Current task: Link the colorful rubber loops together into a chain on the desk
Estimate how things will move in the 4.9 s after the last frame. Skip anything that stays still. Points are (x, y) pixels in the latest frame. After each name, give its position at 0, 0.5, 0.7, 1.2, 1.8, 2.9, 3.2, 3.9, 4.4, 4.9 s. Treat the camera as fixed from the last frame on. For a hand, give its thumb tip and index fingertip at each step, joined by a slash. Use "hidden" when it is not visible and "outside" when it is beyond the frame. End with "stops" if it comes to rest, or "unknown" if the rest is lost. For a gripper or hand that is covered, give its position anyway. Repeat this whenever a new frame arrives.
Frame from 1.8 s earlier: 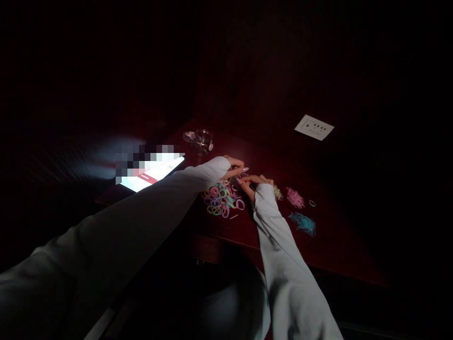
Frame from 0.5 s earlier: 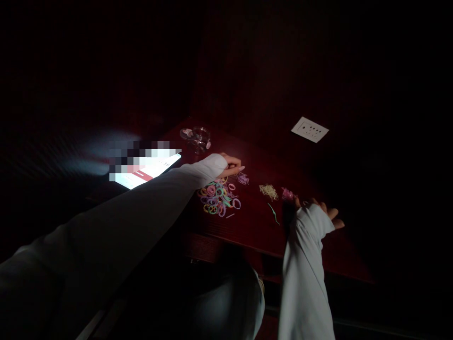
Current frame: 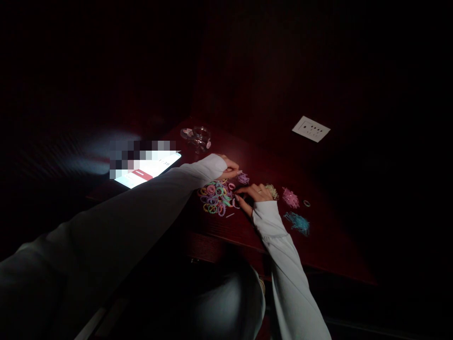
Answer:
left hand: (238, 172)/(229, 177) (239, 169)/(230, 175) (239, 169)/(230, 176) (239, 170)/(229, 176) (237, 172)/(227, 177) (246, 168)/(239, 178) (247, 168)/(242, 181) (248, 169)/(236, 178) stops
right hand: (237, 195)/(235, 193) (235, 201)/(233, 193) (235, 198)/(233, 193) (232, 196)/(233, 199) (228, 191)/(224, 188) (237, 181)/(235, 182) (241, 174)/(239, 177) (239, 179)/(242, 173) (240, 178)/(241, 183) (237, 178)/(237, 183)

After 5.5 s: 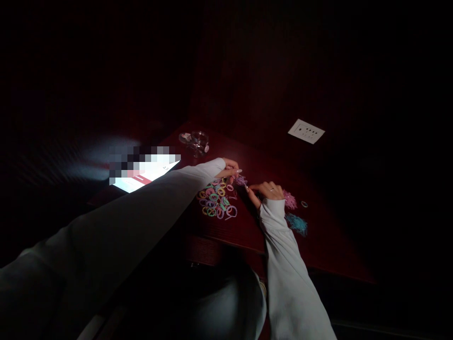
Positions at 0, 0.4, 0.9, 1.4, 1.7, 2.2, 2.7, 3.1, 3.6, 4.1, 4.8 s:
right hand: (247, 186)/(248, 189) (295, 193)/(296, 202) (264, 173)/(260, 180) (241, 174)/(239, 186) (248, 172)/(246, 181) (241, 183)/(243, 187) (236, 197)/(236, 195) (236, 195)/(235, 190) (235, 193)/(235, 193) (234, 195)/(234, 190) (238, 183)/(239, 187)

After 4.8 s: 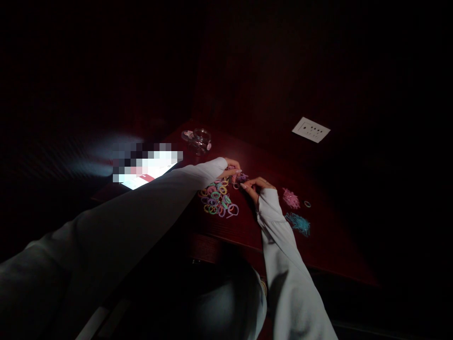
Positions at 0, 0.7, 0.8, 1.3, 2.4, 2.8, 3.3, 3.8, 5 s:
right hand: (241, 182)/(242, 186) (236, 189)/(231, 188) (234, 191)/(230, 191) (241, 181)/(241, 178) (243, 177)/(243, 178) (243, 178)/(241, 178) (239, 181)/(238, 182) (236, 186)/(233, 189) (242, 184)/(245, 190)

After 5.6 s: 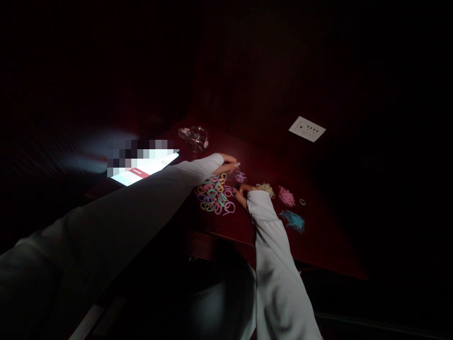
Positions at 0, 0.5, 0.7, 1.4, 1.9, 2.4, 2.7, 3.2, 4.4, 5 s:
left hand: (239, 166)/(229, 173) (238, 173)/(233, 179) (237, 176)/(233, 182) (232, 173)/(227, 178) (230, 174)/(225, 176) (228, 175)/(224, 178) (228, 175)/(224, 178) (227, 175)/(222, 178) (231, 175)/(225, 180) (237, 177)/(227, 182)
right hand: (232, 188)/(240, 198) (245, 175)/(240, 178) (239, 178)/(237, 182) (245, 180)/(247, 180) (239, 191)/(238, 191) (244, 178)/(246, 178) (232, 179)/(234, 176) (231, 178)/(231, 180) (232, 182)/(233, 184) (234, 181)/(234, 184)

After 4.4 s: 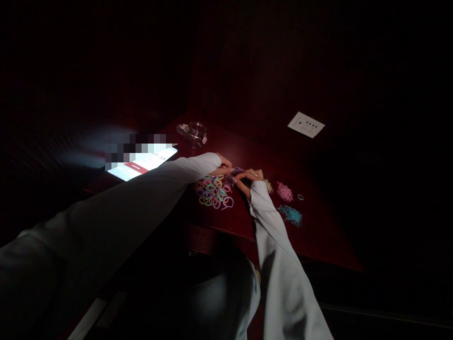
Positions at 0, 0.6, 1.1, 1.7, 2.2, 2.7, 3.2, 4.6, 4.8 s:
left hand: (230, 171)/(224, 175) (236, 173)/(226, 177) (234, 172)/(225, 175) (229, 170)/(224, 173) (229, 165)/(225, 167) stops
right hand: (231, 178)/(232, 180) (233, 176)/(233, 180) (237, 175)/(237, 179) (257, 165)/(255, 170) (247, 169)/(242, 179) (245, 170)/(240, 177) (240, 171)/(235, 171) (234, 179)/(231, 175) (226, 182)/(224, 178)

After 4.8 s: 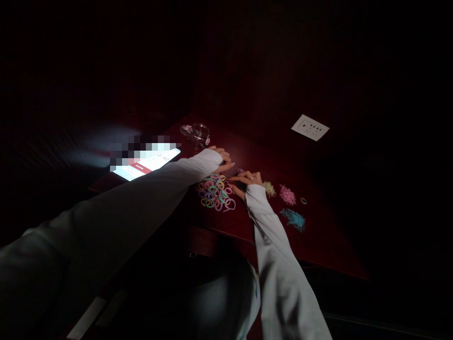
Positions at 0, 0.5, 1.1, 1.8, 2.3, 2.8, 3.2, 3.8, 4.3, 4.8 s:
large lavender rubber loop: (230, 204) (230, 204) (230, 204) (230, 204) (230, 204) (230, 204) (230, 204) (238, 186) (229, 176) (222, 182)
left hand: (232, 164)/(226, 168) (231, 163)/(226, 167) (232, 163)/(226, 167) (232, 164)/(226, 167) (232, 164)/(226, 167) (231, 164)/(227, 167) (231, 165)/(226, 167) (231, 165)/(226, 168) (231, 161)/(227, 166) (229, 142)/(227, 156)
right hand: (229, 184)/(227, 180) (232, 178)/(231, 180) (236, 187)/(236, 183) (236, 193)/(234, 190) (244, 178)/(246, 174) (235, 192)/(232, 189) (231, 200)/(231, 200) (241, 188)/(241, 190) (232, 178)/(233, 182) (219, 180)/(219, 181)

